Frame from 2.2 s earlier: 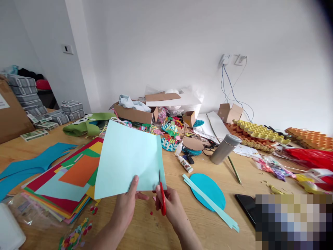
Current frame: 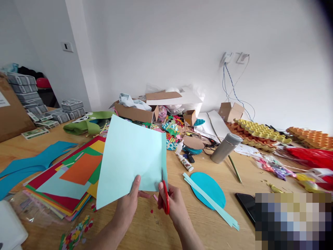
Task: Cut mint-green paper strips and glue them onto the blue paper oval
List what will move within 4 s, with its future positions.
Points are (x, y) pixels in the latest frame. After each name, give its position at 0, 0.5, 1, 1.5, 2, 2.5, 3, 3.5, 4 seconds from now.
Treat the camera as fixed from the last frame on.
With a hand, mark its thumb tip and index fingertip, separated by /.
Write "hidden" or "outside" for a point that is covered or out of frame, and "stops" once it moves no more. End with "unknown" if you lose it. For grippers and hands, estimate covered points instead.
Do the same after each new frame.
mint-green paper sheet: (131, 160) (132, 161) (132, 161) (132, 161) (132, 160) (136, 162) (135, 163) (137, 164) (138, 165)
red-handled scissors: (165, 192) (166, 191) (166, 191) (166, 191) (167, 191) (169, 190) (169, 189) (172, 188) (172, 188)
left hand: (141, 174)/(138, 172) (143, 174)/(140, 174) (143, 174)/(138, 171) (143, 175)/(140, 173) (144, 174)/(136, 167) (146, 176)/(142, 174) (147, 176)/(140, 172) (148, 178)/(141, 172) (149, 179)/(142, 173)
right hand: (158, 181)/(160, 199) (160, 180)/(161, 201) (160, 180)/(161, 202) (160, 180)/(163, 199) (161, 179)/(164, 199) (162, 179)/(163, 198) (164, 178)/(162, 196) (165, 177)/(166, 194) (168, 177)/(167, 195)

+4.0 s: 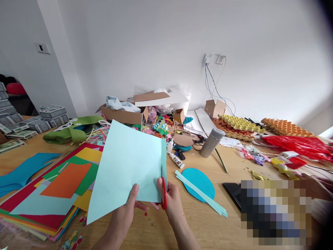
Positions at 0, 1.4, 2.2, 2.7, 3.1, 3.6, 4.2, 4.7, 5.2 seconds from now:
mint-green paper sheet: (128, 169) (130, 170) (132, 171) (134, 173) (134, 172) (135, 174) (134, 174) (138, 175) (139, 176)
red-handled scissors: (163, 187) (165, 186) (166, 186) (169, 185) (169, 185) (172, 184) (172, 184) (175, 183) (176, 182)
left hand: (140, 181)/(133, 176) (141, 183)/(135, 180) (142, 183)/(135, 181) (143, 184)/(138, 183) (143, 184)/(138, 183) (145, 187)/(136, 180) (146, 187)/(136, 182) (147, 188)/(139, 184) (148, 189)/(142, 189)
right hand: (158, 177)/(159, 195) (159, 177)/(161, 194) (161, 176)/(161, 194) (163, 175)/(165, 192) (164, 175)/(164, 192) (167, 173)/(167, 190) (167, 173)/(169, 191) (170, 172)/(171, 190) (171, 171)/(172, 189)

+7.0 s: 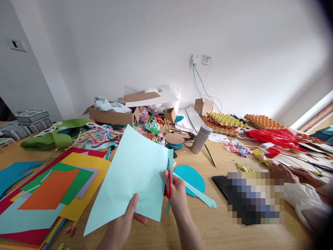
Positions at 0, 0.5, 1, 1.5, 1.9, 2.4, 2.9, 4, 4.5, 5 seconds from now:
mint-green paper sheet: (133, 180) (134, 181) (134, 181) (136, 182) (136, 182) (137, 183) (138, 183) (139, 185) (139, 184) hidden
red-handled scissors: (170, 178) (172, 178) (171, 178) (174, 178) (174, 177) (175, 178) (175, 177) (178, 176) stops
left hand: (140, 191)/(134, 191) (141, 193)/(139, 200) (141, 193)/(140, 203) (142, 195)/(142, 211) (142, 195)/(142, 209) (143, 196)/(142, 218) (144, 197)/(144, 222) (143, 199)/(143, 222) (144, 197)/(143, 220) unknown
right hand: (165, 169)/(169, 186) (166, 169)/(169, 185) (167, 168)/(170, 185) (169, 168)/(173, 184) (170, 168)/(174, 184) (170, 168)/(173, 184) (170, 169)/(175, 184) (173, 167)/(177, 182) (173, 167)/(175, 182) (177, 165)/(173, 177)

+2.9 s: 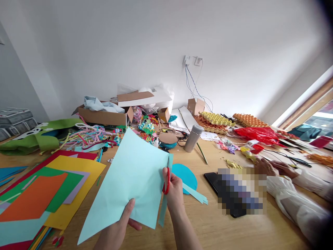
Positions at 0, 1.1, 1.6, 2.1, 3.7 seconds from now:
red-handled scissors: (168, 176) (171, 175) (172, 175) (174, 174) (172, 224)
right hand: (163, 168)/(168, 183) (165, 166)/(170, 181) (166, 166)/(168, 181) (170, 164)/(166, 176) (175, 217)/(178, 224)

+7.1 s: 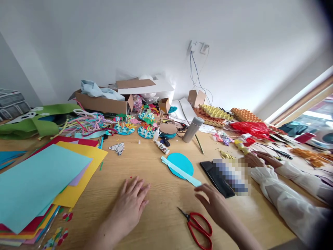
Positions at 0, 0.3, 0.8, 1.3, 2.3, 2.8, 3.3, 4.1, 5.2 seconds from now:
bunch of mint-green paper strips: (182, 173) (177, 170) (178, 178) (158, 195) (152, 199) (143, 238) (144, 241) stops
blue paper oval: (180, 166) (180, 166) (180, 166) (180, 166) (180, 166) (180, 166) (178, 171) (134, 180) (137, 187)
small pink paper strip: (134, 189) (134, 189) (134, 189) (134, 189) (134, 189) (134, 189) (127, 185) hidden (97, 182)
left hand: (146, 199)/(150, 188) (138, 188)/(135, 197) (136, 186)/(133, 197) (135, 196)/(143, 173) (138, 199)/(142, 201) (137, 233)/(141, 230) (138, 218)/(142, 191) (123, 174)/(125, 168) (123, 176)/(123, 169)
right hand: (195, 193)/(192, 193) (178, 176)/(179, 169) (179, 178)/(178, 176) (161, 197)/(156, 195) (160, 202)/(154, 197) (180, 167)/(181, 165) (178, 170)/(184, 158) (148, 170)/(152, 169) (151, 174)/(150, 169)

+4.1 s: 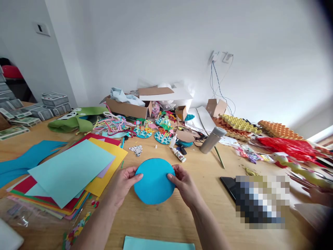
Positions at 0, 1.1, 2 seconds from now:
blue paper oval: (155, 181) (153, 190) (153, 185)
left hand: (145, 173)/(146, 169) (142, 177)/(141, 169) (161, 196)/(155, 176)
right hand: (169, 174)/(172, 174) (169, 179)/(167, 174) (152, 197)/(149, 176)

